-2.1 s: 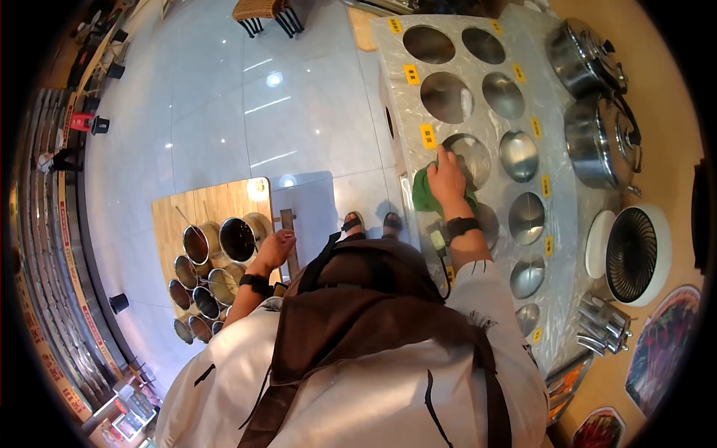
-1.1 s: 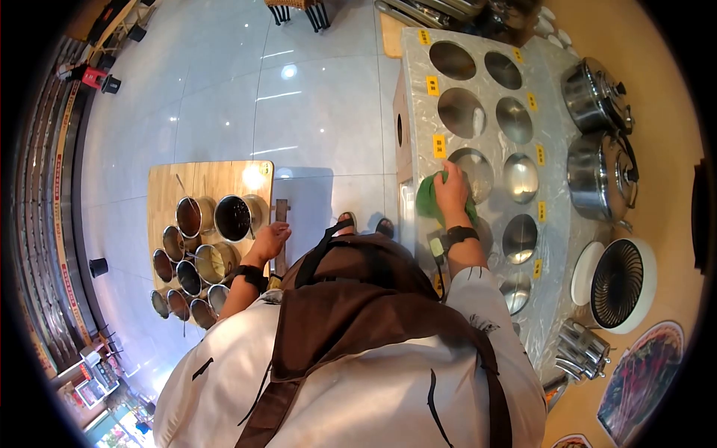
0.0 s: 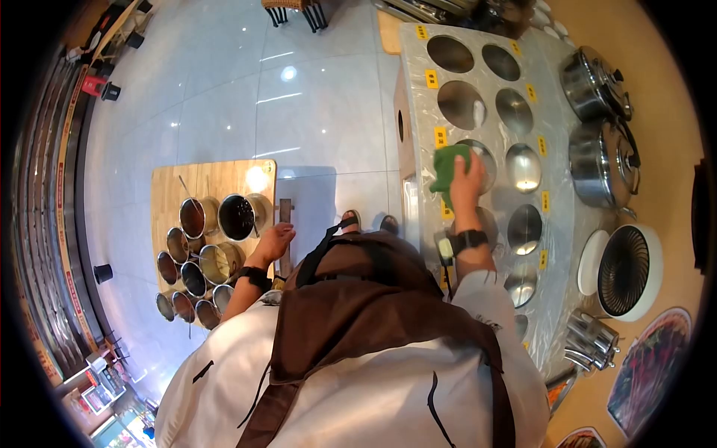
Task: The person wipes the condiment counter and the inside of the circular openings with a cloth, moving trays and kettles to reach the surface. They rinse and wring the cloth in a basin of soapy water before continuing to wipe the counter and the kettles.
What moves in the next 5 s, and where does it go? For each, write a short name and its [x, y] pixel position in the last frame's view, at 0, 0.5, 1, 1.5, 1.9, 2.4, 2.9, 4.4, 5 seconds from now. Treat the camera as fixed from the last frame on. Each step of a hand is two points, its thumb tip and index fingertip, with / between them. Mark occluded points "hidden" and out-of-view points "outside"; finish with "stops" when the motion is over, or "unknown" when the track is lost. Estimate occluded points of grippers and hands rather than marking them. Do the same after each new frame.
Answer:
green cleaning cloth: [449, 169] [384, 198] [432, 166] [418, 145] [408, 58] [407, 19] [481, 36] [513, 208] [544, 82]
left hand: [292, 230]/[289, 225] [280, 229]/[280, 226] [273, 214]/[273, 210] [268, 189]/[268, 187] [266, 149]/[266, 151] [292, 87]/[290, 89] [381, 24]/[384, 27] [444, 37]/[443, 25] [445, 35]/[441, 25]
right hand: [457, 158]/[469, 150] [384, 182]/[385, 179] [441, 174]/[450, 168] [414, 144]/[433, 123] [401, 57]/[416, 39] [396, 15]/[398, 6] [488, 26]/[493, 24] [542, 205]/[541, 212] [553, 76]/[562, 81]

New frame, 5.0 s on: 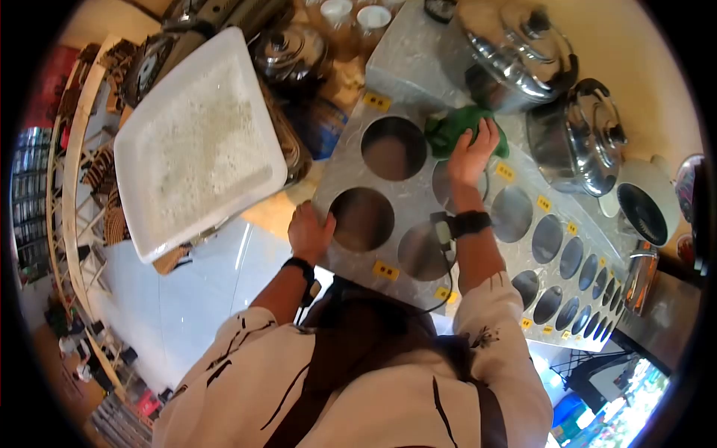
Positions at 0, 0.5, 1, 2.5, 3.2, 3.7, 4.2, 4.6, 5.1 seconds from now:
green cleaning cloth: [460, 132] [451, 235] [435, 228] [389, 146] [398, 142] [402, 143] [459, 191] [388, 168] [382, 223]
right hand: [471, 128]/[482, 117] [478, 231]/[473, 220] [428, 257]/[422, 251] [356, 178]/[353, 164] [373, 145]/[376, 130] [393, 151]/[404, 136] [455, 187]/[471, 185] [387, 193]/[390, 182] [385, 237]/[385, 235]

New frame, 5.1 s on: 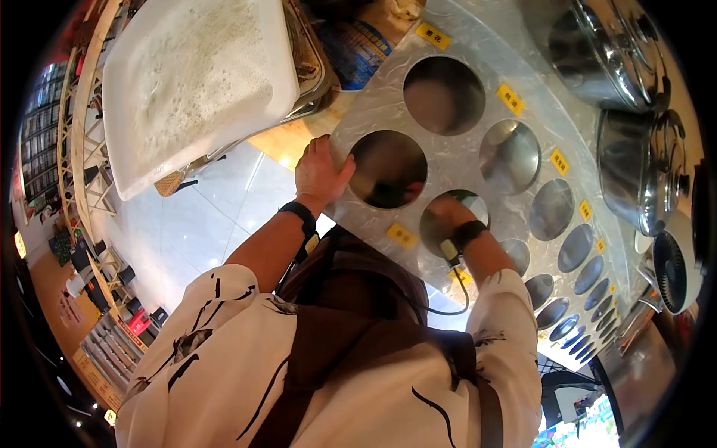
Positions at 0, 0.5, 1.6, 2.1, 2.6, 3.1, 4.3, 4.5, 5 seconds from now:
green cleaning cloth: [409, 179] [413, 174] [390, 157] [383, 158] [431, 77] [461, 101] [435, 93] [444, 114] [468, 122]
right hand: [410, 197]/[409, 193] [431, 212]/[439, 194] [396, 175]/[391, 159] [377, 170]/[373, 150] [406, 103]/[414, 86] [471, 107]/[480, 106] [433, 128]/[422, 108] [433, 110]/[425, 89] [407, 101]/[399, 81]

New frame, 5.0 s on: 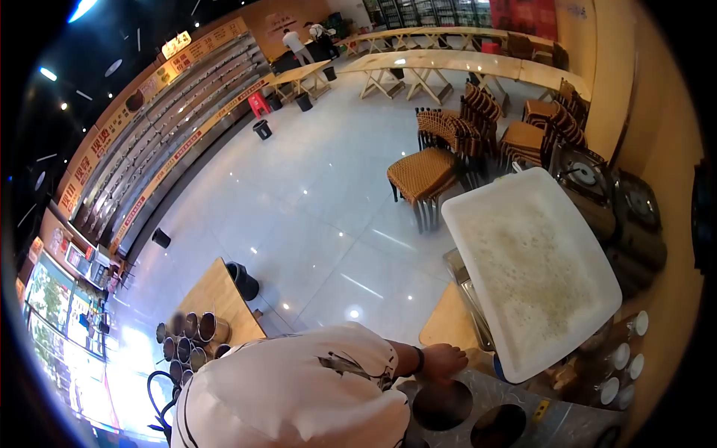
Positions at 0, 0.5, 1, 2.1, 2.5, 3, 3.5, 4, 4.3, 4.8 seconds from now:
green cleaning cloth: [480, 442] outside outside outside [420, 443] outside outside outside outside outside
left hand: [449, 377]/[461, 360] [450, 378]/[463, 360] [459, 375]/[469, 359] [443, 398]/[467, 382] [404, 420]/[426, 414] [402, 420]/[423, 413] [402, 447]/[436, 438] [398, 447]/[438, 441] outside/[437, 447] [394, 439]/[436, 439]
right hand: [495, 402]/[509, 393] [483, 407]/[497, 400] outside outside [390, 438]/[402, 432] outside outside outside outside outside

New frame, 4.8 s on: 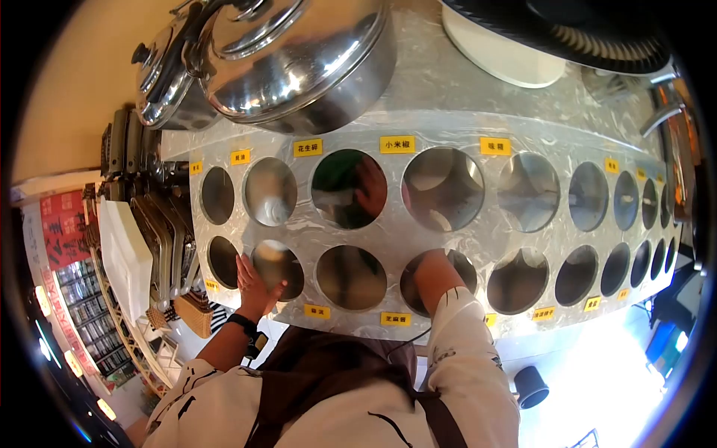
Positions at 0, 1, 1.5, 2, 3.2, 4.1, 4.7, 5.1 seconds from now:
green cleaning cloth: [339, 179] [398, 190] [423, 195] hidden [435, 276] stops
right hand: [360, 190]/[362, 163] [444, 214]/[467, 204] [417, 272]/[416, 248] [422, 273]/[424, 266] [392, 324]/[381, 309] [388, 304]/[395, 301] [402, 306]/[404, 300] [438, 369]/[440, 365]

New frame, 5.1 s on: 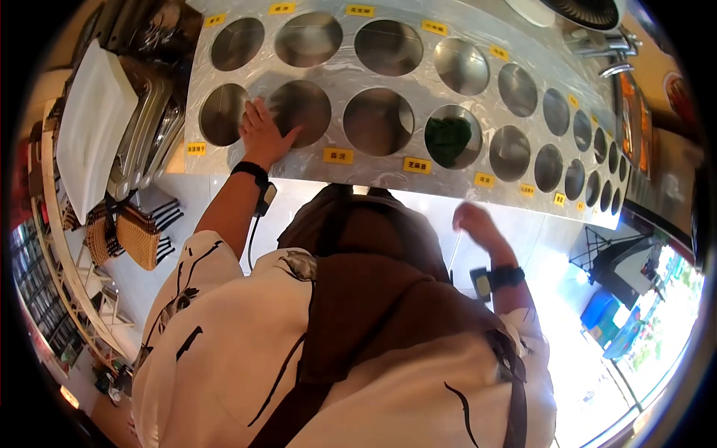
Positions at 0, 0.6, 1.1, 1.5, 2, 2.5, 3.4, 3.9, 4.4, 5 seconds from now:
green cleaning cloth: [448, 139] [448, 139] [448, 139] [448, 139] [448, 139] [448, 139] [448, 139] [450, 132] [448, 132] [466, 140]
right hand: [458, 219]/[458, 217] [410, 147]/[434, 147] [420, 150]/[424, 151] [452, 165]/[447, 162] [417, 148]/[435, 141] [419, 145]/[427, 149] [455, 172]/[465, 175] [414, 143]/[429, 146] [422, 144]/[420, 144] [491, 145]/[491, 147]

